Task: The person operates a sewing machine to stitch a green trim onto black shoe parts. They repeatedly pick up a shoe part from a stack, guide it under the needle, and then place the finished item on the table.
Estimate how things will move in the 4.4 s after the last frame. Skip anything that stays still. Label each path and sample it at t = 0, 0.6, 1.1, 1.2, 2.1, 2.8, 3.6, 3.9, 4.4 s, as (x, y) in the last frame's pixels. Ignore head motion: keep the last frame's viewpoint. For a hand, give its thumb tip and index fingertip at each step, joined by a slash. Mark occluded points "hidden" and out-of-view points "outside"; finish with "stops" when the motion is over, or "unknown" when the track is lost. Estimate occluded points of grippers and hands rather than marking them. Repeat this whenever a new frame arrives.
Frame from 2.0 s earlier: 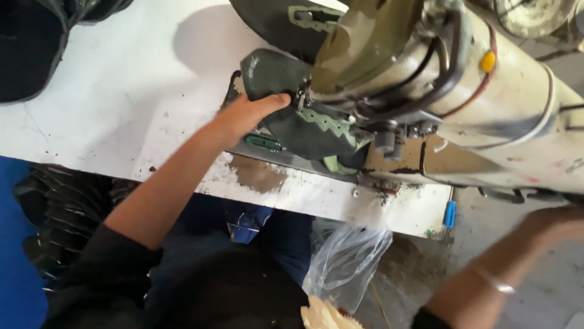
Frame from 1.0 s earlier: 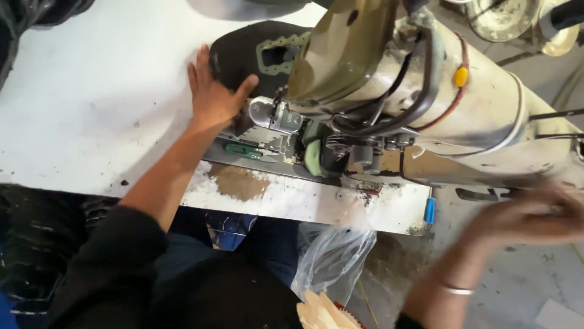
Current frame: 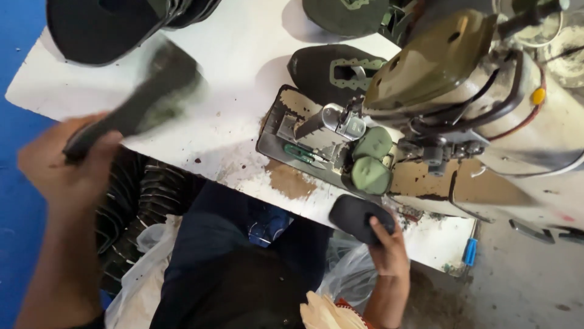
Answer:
black shoe upper with green trim: (146, 101) (271, 193) (273, 199) (276, 200) (285, 200) (322, 131) (323, 128) (323, 126) (326, 121)
black and green shoe tongue: (360, 218) (325, 219) (304, 221) (302, 217) (312, 216) (356, 142) (357, 133) (357, 135) (359, 124)
left hand: (118, 137)/(110, 125) (235, 181)/(246, 173) (252, 197)/(267, 190) (254, 197)/(268, 190) (270, 192)/(277, 183) (323, 111)/(325, 98) (324, 132)/(322, 121) (320, 136)/(317, 125) (329, 122)/(323, 100)
right hand: (375, 220)/(377, 210) (329, 213)/(328, 206) (315, 222)/(312, 205) (315, 213)/(313, 196) (343, 206)/(323, 193) (415, 136)/(384, 120) (481, 208)/(500, 218) (452, 207)/(477, 217) (490, 207)/(511, 211)

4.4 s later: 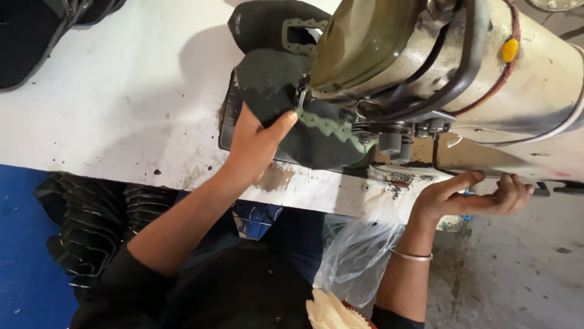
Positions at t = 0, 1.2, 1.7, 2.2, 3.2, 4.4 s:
black shoe upper with green trim: (294, 110) (296, 117) (289, 42) (277, 49) (285, 52) (285, 52)
black shoe upper with green trim: (26, 41) (26, 41) (26, 41) (26, 41) (63, 110) (242, 196)
black and green shoe tongue: (350, 160) (350, 160) (350, 160) (350, 160) (343, 142) (309, 217)
stack of black shoe uppers: (46, 23) (46, 23) (46, 23) (46, 23) (95, 51) (92, 58)
left hand: (292, 116)/(281, 92) (279, 97)/(287, 101) (283, 49)/(288, 45) (268, 67)/(249, 39) (151, 117)/(93, 81) (195, 194)/(201, 180)
right hand: (484, 176)/(507, 179) outside outside outside (336, 156)/(358, 138) (301, 217)/(303, 205)

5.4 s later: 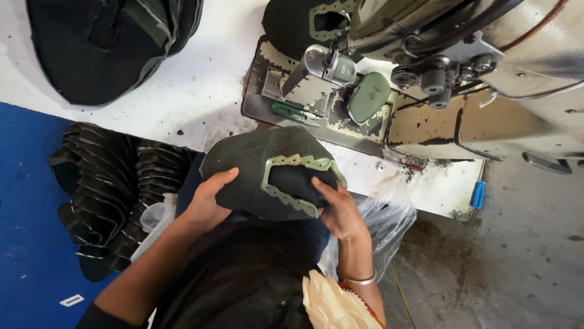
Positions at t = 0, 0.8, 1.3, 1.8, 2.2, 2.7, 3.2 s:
black shoe upper with green trim: (269, 174) (281, 166) (312, 69) (313, 63) (315, 59) (315, 62) (321, 58)
black and green shoe tongue: (301, 183) (311, 180) (344, 96) (340, 93) (344, 79) (347, 81) hidden
left hand: (234, 171)/(256, 160) (251, 163)/(266, 152) (280, 70)/(290, 60) (283, 69)/(292, 57) (306, 97)/(302, 82) (307, 99)/(306, 86) (313, 80)/(302, 56)
right hand: (315, 179)/(309, 164) (341, 167)/(320, 161) (395, 92)/(365, 82) (396, 87)/(361, 80) (492, 142)/(513, 141) (481, 154)/(500, 161) (491, 152)/(514, 157)

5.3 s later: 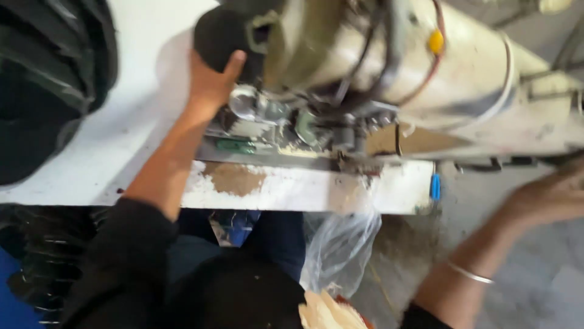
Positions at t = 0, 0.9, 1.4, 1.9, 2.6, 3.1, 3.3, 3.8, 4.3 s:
black shoe upper with green trim: (235, 38) outside stops
bunch of black and green shoe tongues: hidden hidden hidden hidden hidden (355, 242) (367, 225) (318, 114) (332, 106)
left hand: (241, 53)/(213, 30) (215, 129)/(203, 108) (215, 121)/(203, 104) (214, 120)/(202, 102) (213, 121)/(200, 102) (209, 121)/(199, 104) (211, 121)/(200, 102) (280, 142)/(276, 112) (320, 132)/(325, 102)
right hand: (563, 176)/(575, 182) (329, 187)/(331, 186) (330, 165)/(338, 158) (335, 164)/(347, 157) (329, 199)/(344, 189) (371, 251)/(377, 236) (390, 237)/(396, 210) (343, 117)/(361, 105) (323, 154)/(340, 139)

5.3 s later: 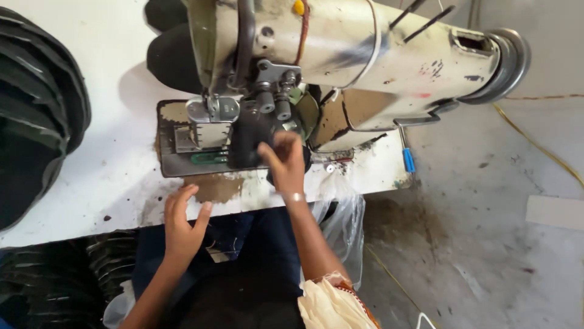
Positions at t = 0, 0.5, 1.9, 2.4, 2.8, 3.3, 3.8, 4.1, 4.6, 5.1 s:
black shoe upper with green trim: (26, 164) (26, 164) (26, 164) (91, 180) (138, 192) (191, 204) (199, 211) (208, 212) (211, 211) (215, 208)
black and green shoe tongue: (254, 142) (222, 181) (236, 209) (249, 215) (258, 219) (283, 199) (251, 214) (249, 212) stops
left hand: (206, 204)/(197, 190) (226, 197)/(211, 179) (75, 193)/outside unknown
right hand: (260, 150)/(277, 139) (331, 173)/(342, 168) (271, 221)/(260, 199) (363, 312)/(339, 325) (287, 226)/(275, 208) (295, 198)/(290, 187) (261, 213)/(252, 204) (260, 209)/(251, 198) (252, 207)/(244, 196) (261, 194)/(252, 188)

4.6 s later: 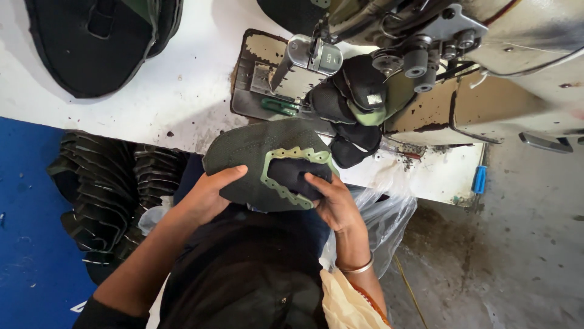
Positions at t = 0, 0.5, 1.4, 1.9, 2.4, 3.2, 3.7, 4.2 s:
black shoe upper with green trim: (266, 164) (272, 162) (289, 71) (293, 71) (295, 69) (296, 59) (303, 55) (311, 63)
black and green shoe tongue: (297, 176) (299, 177) (329, 91) (332, 82) (333, 78) (335, 61) hidden hidden
left hand: (241, 169)/(256, 157) (248, 166)/(254, 151) (273, 64)/(276, 48) (291, 93)/(290, 82) (292, 92)/(289, 80) (295, 67)/(287, 48) (301, 67)/(295, 52) (297, 48)/(304, 51)
right hand: (309, 176)/(302, 161) (323, 166)/(312, 155) (390, 77)/(351, 70) (417, 130)/(435, 111) (465, 147)/(467, 151) (489, 137)/(488, 145) unknown

